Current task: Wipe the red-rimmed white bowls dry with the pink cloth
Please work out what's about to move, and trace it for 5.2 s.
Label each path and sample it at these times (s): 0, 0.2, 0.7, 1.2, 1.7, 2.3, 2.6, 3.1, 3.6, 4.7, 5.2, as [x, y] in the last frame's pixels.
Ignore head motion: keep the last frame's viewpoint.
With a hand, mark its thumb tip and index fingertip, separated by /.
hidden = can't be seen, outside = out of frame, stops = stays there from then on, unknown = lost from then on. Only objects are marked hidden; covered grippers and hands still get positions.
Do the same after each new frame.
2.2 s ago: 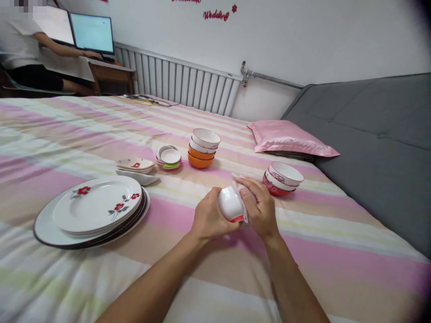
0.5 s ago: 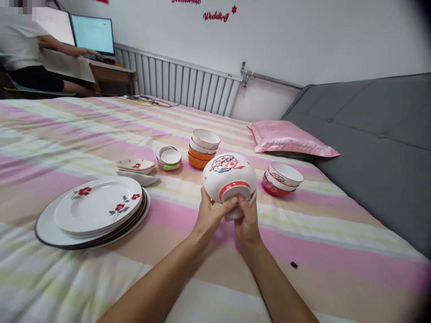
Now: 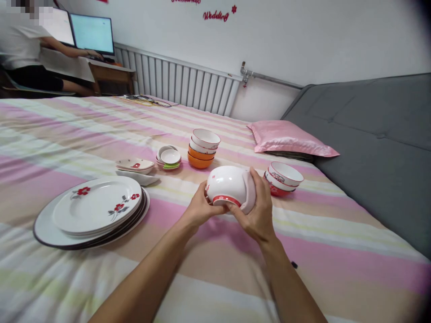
red-rimmed white bowl with floral print: [228, 187] [230, 189] [229, 195] [225, 198] [230, 198] [238, 191] [235, 187] [228, 183] [222, 180] [234, 185] [237, 188]
pink cloth: [249, 191] [254, 193] [248, 197] [228, 193] [244, 194] [260, 200] [258, 194] [246, 191] [238, 189] [249, 203] [254, 209]
left hand: [231, 206]/[217, 180] [234, 213]/[222, 183] [233, 215]/[224, 182] [233, 210]/[226, 189] [240, 215]/[224, 187] [246, 209]/[224, 189] [239, 199]/[226, 187] [227, 189]/[237, 187] [216, 181]/[237, 180] [217, 184]/[242, 197] [225, 189]/[237, 197]
right hand: [229, 202]/[252, 168] [233, 207]/[250, 168] [235, 211]/[242, 174] [223, 206]/[219, 184] [240, 194]/[237, 178] [267, 185]/[262, 170] [267, 187]/[264, 169] [246, 194]/[258, 172] [216, 202]/[246, 176] [245, 198]/[250, 185] [275, 190]/[253, 184]

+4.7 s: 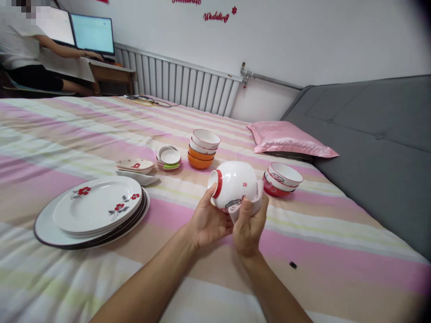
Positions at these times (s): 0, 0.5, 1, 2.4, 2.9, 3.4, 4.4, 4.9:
red-rimmed white bowl with floral print: [234, 186] [237, 188] [239, 191] [237, 206] [238, 208] [245, 203] [239, 210] [234, 213]
left hand: [217, 184]/[242, 197] [225, 189]/[237, 197] [234, 202]/[236, 195] [231, 211]/[232, 181] [229, 206]/[242, 190] [248, 227]/[225, 177] [239, 225]/[240, 192] [234, 219]/[240, 198]
right hand: [245, 199]/[250, 186] [274, 190]/[253, 184] unknown

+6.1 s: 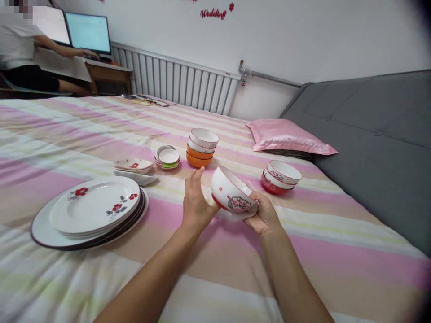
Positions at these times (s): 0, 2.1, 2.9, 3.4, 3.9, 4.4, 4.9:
red-rimmed white bowl with floral print: [233, 194] [223, 192] [228, 193] [228, 192] [228, 197] [228, 202] [223, 203]
pink cloth: [253, 207] [224, 215] [233, 222] [245, 205] [248, 193] [253, 184] [231, 183]
right hand: [246, 199]/[243, 184] [232, 211]/[219, 200] [224, 202]/[223, 205] [240, 194]/[237, 186] [254, 190]/[257, 181] [252, 189]/[247, 175] [225, 195]/[225, 181]

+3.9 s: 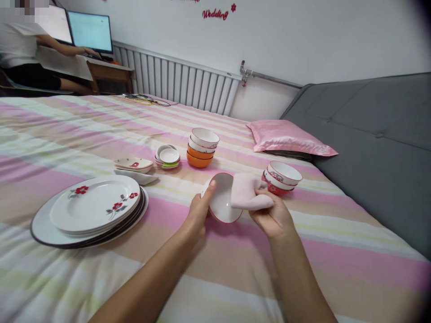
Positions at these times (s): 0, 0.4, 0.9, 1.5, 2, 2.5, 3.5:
red-rimmed white bowl with floral print: [229, 197] [229, 202] [224, 203] [222, 199] [215, 192] [207, 183] [247, 166]
pink cloth: [248, 194] [253, 184] [231, 183] [231, 188] [229, 189] [229, 190] [222, 210]
right hand: [254, 190]/[257, 182] [252, 190]/[247, 175] [225, 195]/[225, 182] [231, 198]/[227, 185] [233, 200]/[226, 189] [232, 194]/[228, 187] [246, 188]/[242, 189]

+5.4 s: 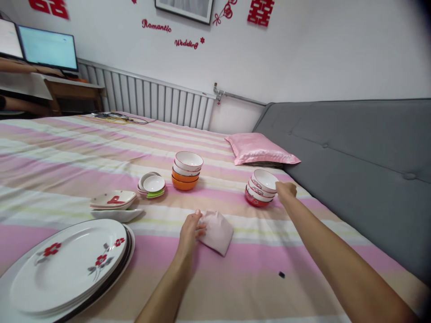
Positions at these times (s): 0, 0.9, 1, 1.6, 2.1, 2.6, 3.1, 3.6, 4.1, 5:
red-rimmed white bowl: [189, 161] [189, 161] [189, 162] [196, 175] [177, 212] stops
pink cloth: [217, 231] [217, 231] [217, 231] [217, 231] [210, 229] [220, 220] [235, 209] [227, 214] [227, 217] [227, 223]
left hand: [200, 209]/[203, 217] [189, 209]/[193, 217] [189, 209]/[193, 217] [171, 206]/[179, 209] [178, 215]/[174, 215] stops
right hand: [276, 176]/[280, 177] [187, 173]/[185, 171] [186, 173]/[185, 174] [196, 195]/[191, 196] [205, 244]/[211, 214] [230, 213]/[224, 209] [252, 205]/[244, 196] [249, 202]/[239, 202] unknown

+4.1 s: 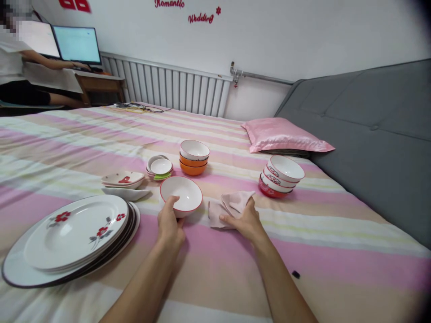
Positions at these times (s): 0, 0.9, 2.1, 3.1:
red-rimmed white bowl: [181, 196] [181, 197] [167, 190] [191, 202]
pink cloth: [234, 205] [233, 211] [224, 208] [223, 213]
left hand: [180, 196]/[175, 195] [179, 197]/[175, 196] [167, 193]/[160, 190] [198, 195]/[180, 199]

